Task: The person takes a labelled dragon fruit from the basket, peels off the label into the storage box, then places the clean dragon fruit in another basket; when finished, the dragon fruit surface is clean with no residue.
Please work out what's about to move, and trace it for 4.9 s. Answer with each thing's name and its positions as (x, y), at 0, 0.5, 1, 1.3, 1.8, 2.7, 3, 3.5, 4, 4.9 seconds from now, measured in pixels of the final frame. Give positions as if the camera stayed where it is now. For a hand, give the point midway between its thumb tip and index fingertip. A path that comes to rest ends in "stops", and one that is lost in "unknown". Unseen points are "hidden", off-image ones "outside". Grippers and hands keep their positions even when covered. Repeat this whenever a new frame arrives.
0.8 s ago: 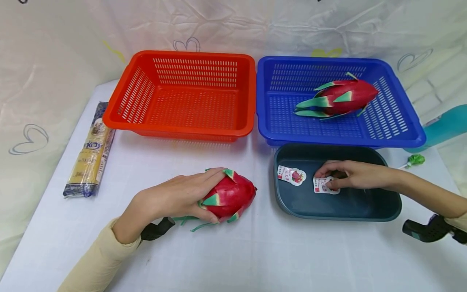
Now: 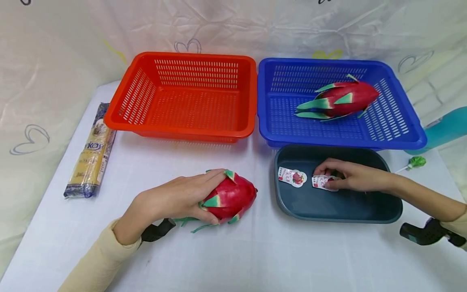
right hand: (326, 181) (325, 181) (328, 177) (336, 172) (347, 163) (421, 116) (414, 120) (411, 120) (416, 120) (415, 121)

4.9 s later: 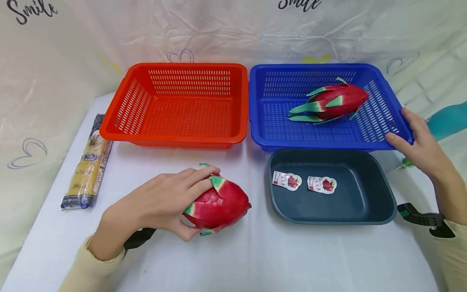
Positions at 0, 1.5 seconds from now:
red dragon fruit with green tips: (215, 204) (340, 93)
left hand: (214, 210) (345, 94)

